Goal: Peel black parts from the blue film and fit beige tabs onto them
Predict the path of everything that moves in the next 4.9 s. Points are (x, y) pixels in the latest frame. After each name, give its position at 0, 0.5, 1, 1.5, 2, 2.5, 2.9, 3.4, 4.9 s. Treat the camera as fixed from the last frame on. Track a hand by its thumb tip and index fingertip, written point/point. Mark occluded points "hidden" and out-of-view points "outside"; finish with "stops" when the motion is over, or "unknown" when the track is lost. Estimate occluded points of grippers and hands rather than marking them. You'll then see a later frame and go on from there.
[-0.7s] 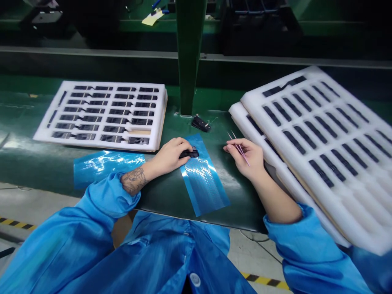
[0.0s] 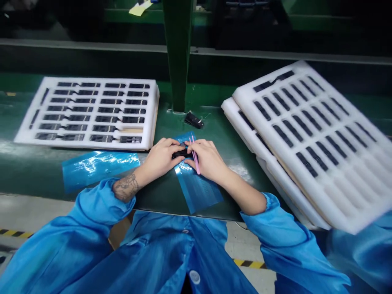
pink tweezers: (195, 154) (191, 153) (192, 157) (191, 164) (200, 159) (199, 156) (200, 156) (201, 153) (304, 146)
blue film sheet with tabs: (197, 176) (197, 176) (197, 176) (197, 176) (193, 173) (192, 171) (190, 167) stops
stack of black parts: (183, 153) (179, 156) (174, 158) (178, 162) (126, 130) (126, 128) (131, 117) (123, 102) (188, 148)
left hand: (180, 156)/(183, 149) (179, 159)/(180, 154) (175, 162)/(177, 154) (174, 166)/(176, 159) (123, 134)/(124, 130) (127, 128)/(124, 126) (133, 124)/(125, 116) (141, 117)/(129, 108) (186, 151)/(186, 145)
right hand: (186, 161)/(187, 154) (187, 160)/(187, 155) (184, 162)/(188, 157) (180, 169)/(186, 168) (189, 161)/(194, 159) (189, 160)/(194, 157) (190, 159)/(193, 156) (189, 161)/(197, 156) (283, 139)/(302, 138)

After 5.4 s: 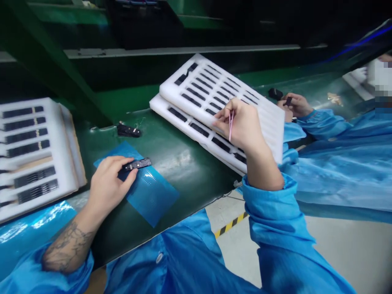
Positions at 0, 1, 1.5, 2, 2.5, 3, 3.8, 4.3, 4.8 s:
pink tweezers: (231, 125) (171, 151) (155, 165) (162, 156) (164, 158) (162, 150) (162, 155) (162, 155) (167, 142)
blue film sheet with tabs: (138, 183) (138, 183) (141, 185) (153, 192) (154, 189) stops
stack of black parts: (137, 165) (130, 162) (119, 157) (134, 162) (137, 165) (135, 163) (142, 165) stops
left hand: (135, 168)/(132, 160) (129, 165)/(127, 161) (121, 164)/(118, 166) (139, 177)/(139, 168) (141, 178)/(140, 171) (142, 177)/(140, 170) (144, 176)/(142, 172) (144, 177)/(143, 173) (144, 181)/(143, 170)
right hand: (216, 124)/(226, 118) (160, 158)/(170, 149) (144, 177)/(152, 172) (154, 153)/(141, 159) (151, 173)/(150, 167) (152, 163)/(153, 157) (146, 169)/(149, 165) (146, 169)/(150, 166) (150, 151)/(157, 150)

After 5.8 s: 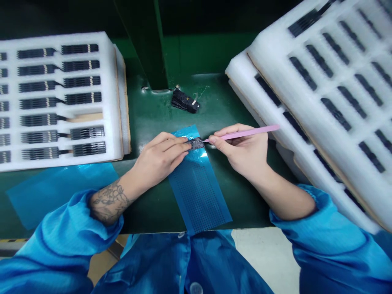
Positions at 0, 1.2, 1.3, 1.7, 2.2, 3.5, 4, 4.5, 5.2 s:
pink tweezers: (242, 133) (234, 149) (231, 147) (226, 148) (226, 148) (238, 135) stops
left hand: (186, 154)/(191, 147) (190, 164)/(190, 154) (189, 163)/(190, 154) (190, 162)/(189, 154) (191, 162)/(189, 154) (189, 159)/(189, 156) stops
right hand: (208, 137)/(215, 137) (212, 158)/(207, 150) (207, 159)/(208, 151) (203, 156)/(204, 150) (203, 155)/(203, 151) (211, 138)/(216, 137) stops

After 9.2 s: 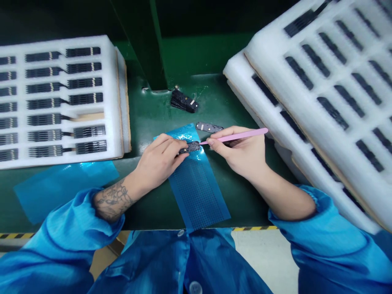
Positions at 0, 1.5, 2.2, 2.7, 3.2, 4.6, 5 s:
pink tweezers: (233, 137) (228, 147) (223, 148) (227, 144) (232, 135) (208, 150) (235, 126)
left hand: (187, 153)/(186, 148) (188, 160)/(189, 149) (189, 159)/(189, 154) (189, 160)/(189, 153) (190, 162)/(190, 153) (191, 167)/(191, 158) (191, 166)/(193, 157)
right hand: (208, 139)/(212, 138) (209, 156)/(206, 148) (204, 154)/(202, 149) (206, 148)/(205, 146) (210, 137)/(213, 135) (198, 158)/(197, 157) (221, 135)/(222, 130)

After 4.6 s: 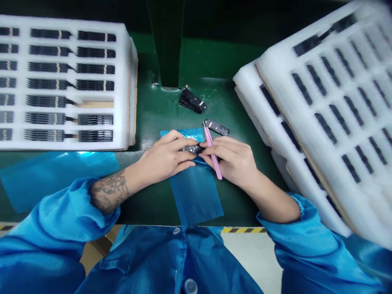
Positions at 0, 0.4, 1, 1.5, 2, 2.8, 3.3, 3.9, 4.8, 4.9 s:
pink tweezers: (212, 150) (240, 130) (234, 149) (228, 149) (227, 150) (236, 141) stops
right hand: (202, 157)/(201, 157) (225, 138)/(227, 133) (230, 156)/(221, 150) (206, 153)/(212, 150) (204, 153)/(211, 151) (214, 138)/(219, 140) (213, 137)/(220, 141) (213, 141)/(221, 142) stops

